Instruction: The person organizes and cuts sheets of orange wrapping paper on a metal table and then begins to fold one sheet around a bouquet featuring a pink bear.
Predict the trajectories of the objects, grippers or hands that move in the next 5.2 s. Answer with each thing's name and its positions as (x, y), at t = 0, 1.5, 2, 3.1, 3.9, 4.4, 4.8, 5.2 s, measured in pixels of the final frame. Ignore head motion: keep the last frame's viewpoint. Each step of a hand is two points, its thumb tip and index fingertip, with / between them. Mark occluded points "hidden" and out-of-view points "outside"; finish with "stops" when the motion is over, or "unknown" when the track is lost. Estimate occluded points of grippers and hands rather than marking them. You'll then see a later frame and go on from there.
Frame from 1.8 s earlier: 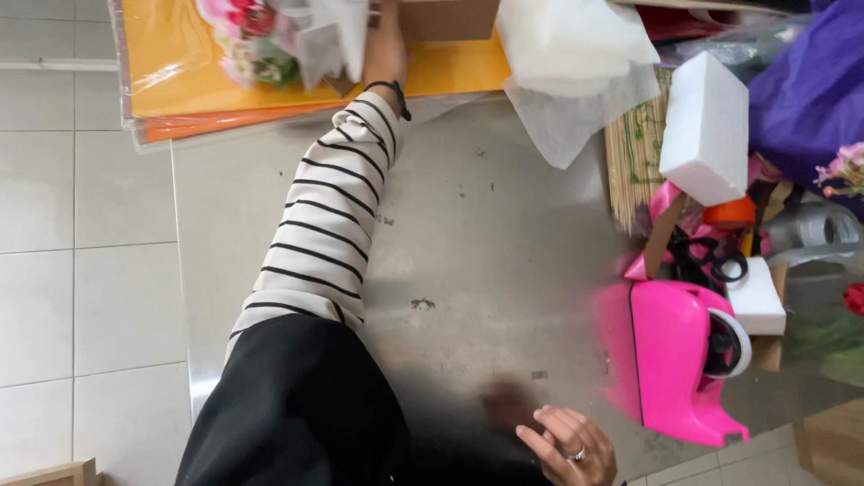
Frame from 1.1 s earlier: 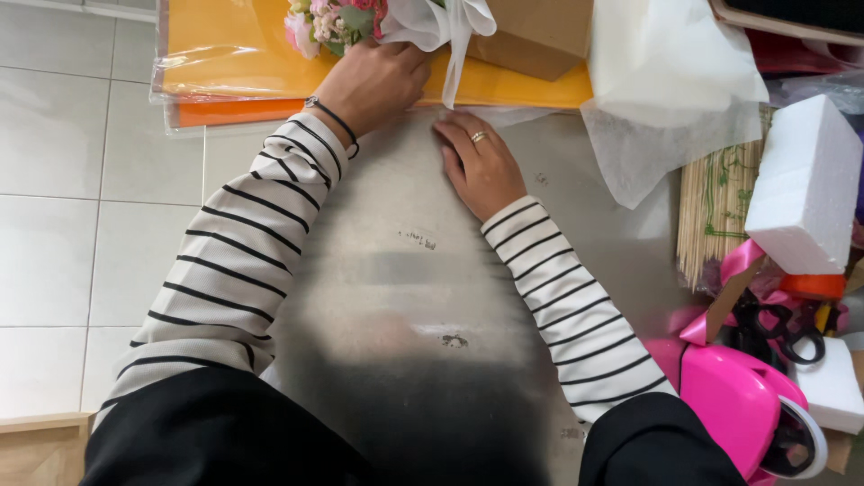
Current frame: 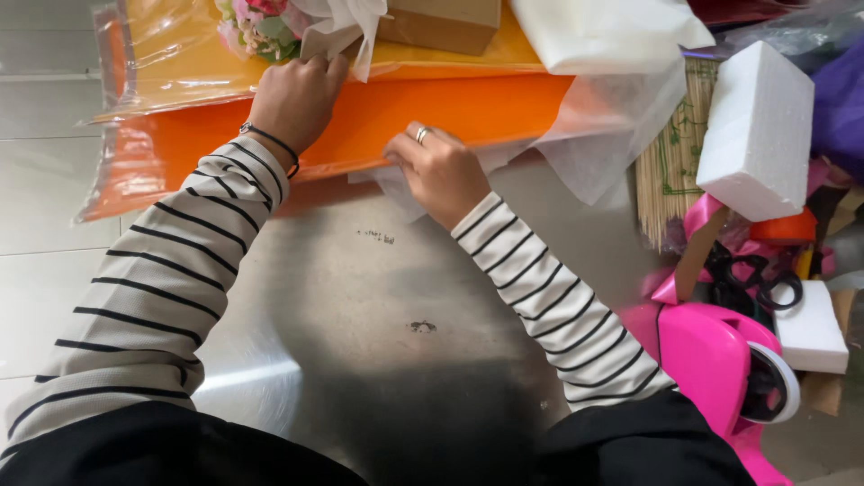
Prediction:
orange paper pack in clear plastic: (351, 128) (351, 228) (333, 315) (336, 390) (319, 429) (318, 431) (325, 447) (328, 454)
yellow paper pack in clear plastic: (304, 47) (344, 121) stops
white tissue sheet: (601, 135) (593, 238) (740, 51) (615, 101) stops
left hand: (325, 82)/(334, 78) (364, 305)/(367, 292) (365, 433)/(366, 409) (427, 223)/(407, 187) (474, 352)/(459, 306) (514, 324)/(482, 286) (504, 346)/(488, 336) (504, 348)/(482, 328)
right hand: (392, 160)/(396, 162) (614, 219)/(631, 187) (752, 89)/(781, 43) (519, 282)/(549, 242) (526, 360)/(531, 330) (550, 353)/(578, 326) (546, 350)/(550, 338) (547, 390)/(567, 394)

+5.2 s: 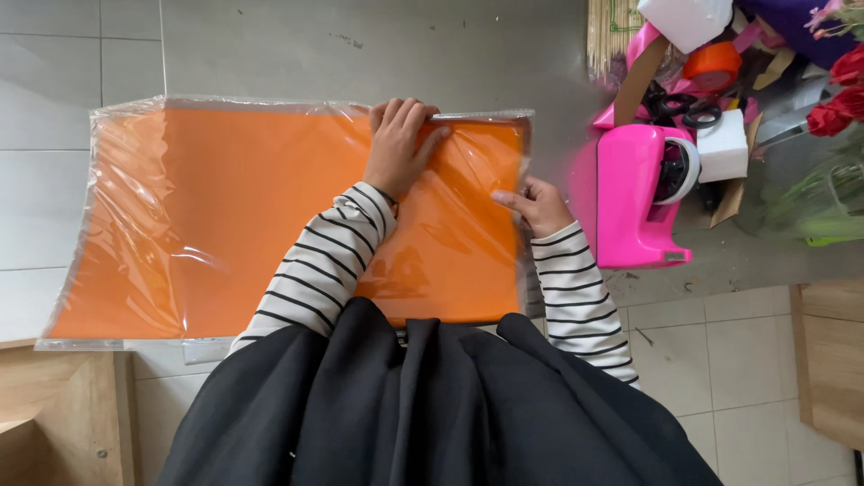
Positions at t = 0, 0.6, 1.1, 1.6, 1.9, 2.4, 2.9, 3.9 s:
orange paper pack in clear plastic: (297, 219) (490, 9) (312, 171) (315, 178) (321, 183) (325, 182) (331, 178) (319, 169)
left hand: (455, 139)/(438, 125) outside (319, 302)/(299, 270) (509, 129)/(500, 93) (504, 138)/(505, 94) (511, 134)/(507, 93) (507, 131)/(519, 96) (510, 132)/(521, 109)
right hand: (496, 201)/(513, 209) (696, 77)/(712, 82) (545, 248)/(514, 218) (514, 95)/(527, 68) (522, 84)/(527, 84) (523, 88)/(525, 87) (559, 83)/(545, 88) (524, 161)/(514, 172)

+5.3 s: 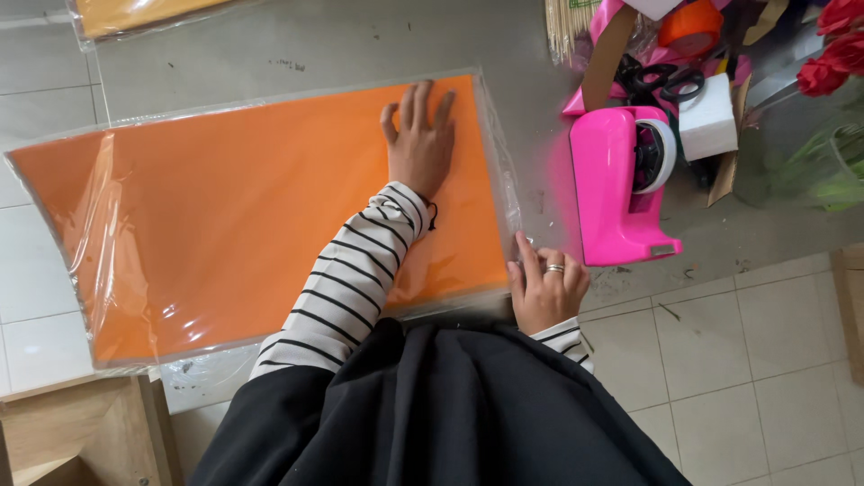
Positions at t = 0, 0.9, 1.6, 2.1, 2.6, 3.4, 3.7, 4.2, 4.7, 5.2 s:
orange paper pack in clear plastic: (270, 219) (250, 236) (245, 239) (239, 240) (246, 238) stops
left hand: (443, 124)/(450, 103) (458, 227)/(434, 247) (452, 224)/(439, 232) (444, 227)/(463, 221) (447, 227)/(465, 220) (455, 228)/(468, 239) (462, 228)/(468, 221) (450, 223)/(455, 233) (458, 231)/(452, 239) (450, 227)/(449, 239)
right hand: (515, 269)/(522, 242) (480, 238)/(472, 214) (468, 244)/(451, 197) (494, 243)/(508, 179) (492, 232)/(485, 218) (470, 237)/(471, 193) (492, 256)/(486, 197) (493, 236)/(497, 177) (473, 241)/(491, 180) (490, 254)/(497, 205)

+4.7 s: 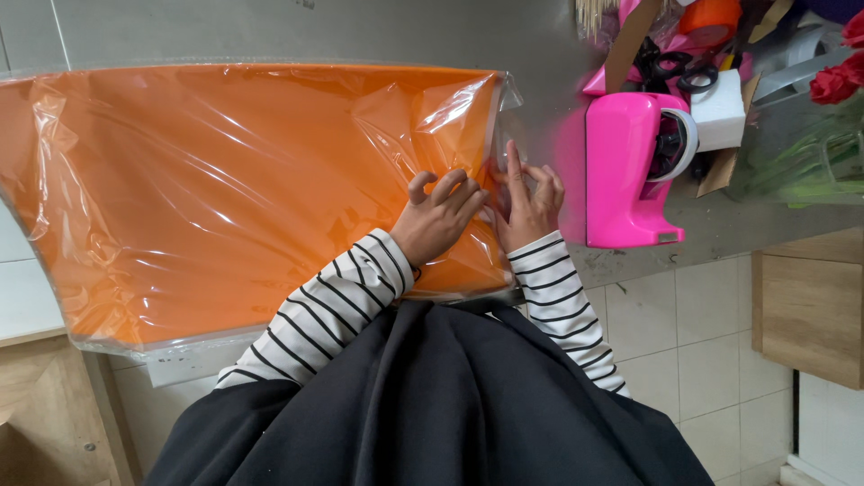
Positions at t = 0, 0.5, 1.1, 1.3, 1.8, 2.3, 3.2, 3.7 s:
orange paper pack in clear plastic: (246, 194) (249, 195) (257, 192) (258, 189) (261, 190) (255, 195) (262, 207) (268, 194)
left hand: (483, 205)/(474, 213) (477, 201)/(472, 213) (486, 219)/(493, 210) (507, 211)/(490, 210) (521, 201)/(508, 203) (514, 199)/(538, 182) (401, 78)/(389, 89) (426, 80)/(409, 92)
right hand: (483, 214)/(515, 153) (499, 229)/(516, 180) (505, 228)/(563, 164) (510, 238)/(551, 176) (492, 263)/(490, 257) (498, 229)/(505, 179) (504, 102)/(520, 130) (537, 121)/(548, 139)

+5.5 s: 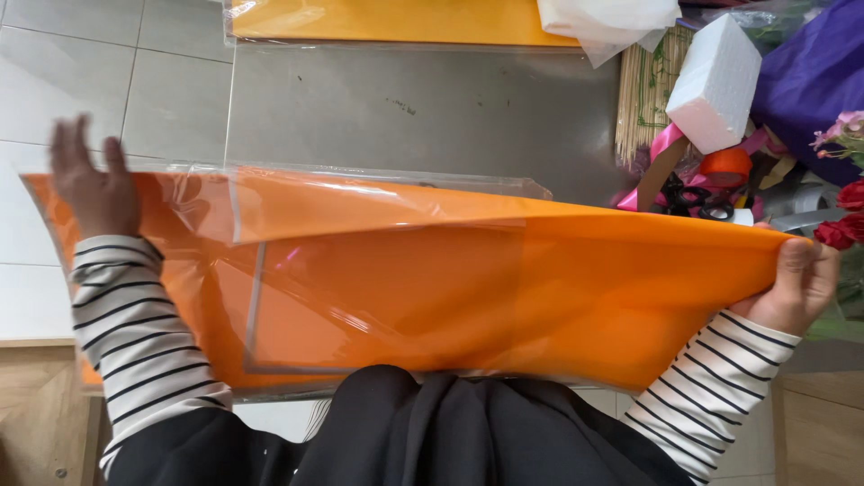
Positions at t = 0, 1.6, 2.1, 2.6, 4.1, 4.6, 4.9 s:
orange paper pack in clear plastic: (290, 277) hidden hidden (327, 207) (357, 193) stops
single orange wrapping sheet: (581, 290) (458, 164) (476, 197) (625, 131) stops
right hand: (796, 250)/(793, 260) (437, 231)/(435, 193) (432, 269)/(424, 232) (518, 292)/(519, 282) (553, 338)/(564, 309) (514, 338)/(534, 300) (511, 338)/(535, 300)

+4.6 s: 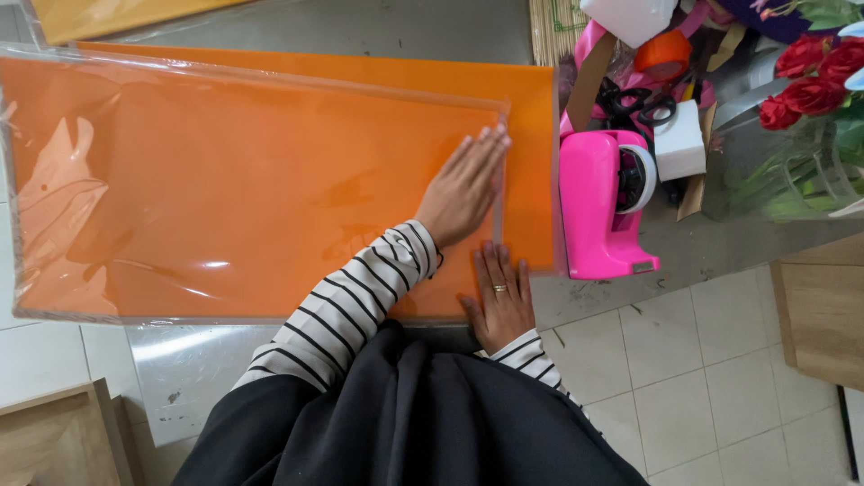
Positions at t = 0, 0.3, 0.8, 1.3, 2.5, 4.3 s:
orange paper pack in clear plastic: (254, 196) (254, 191) (240, 190) (216, 197) hidden outside
left hand: (502, 189)/(510, 148) (518, 163)/(520, 119) (519, 118)/(513, 69) (367, 321)/(360, 251) unknown
right hand: (462, 303)/(476, 259) (460, 304)/(477, 259) (465, 302)/(483, 258) (487, 270)/(486, 248) outside (737, 132)/outside

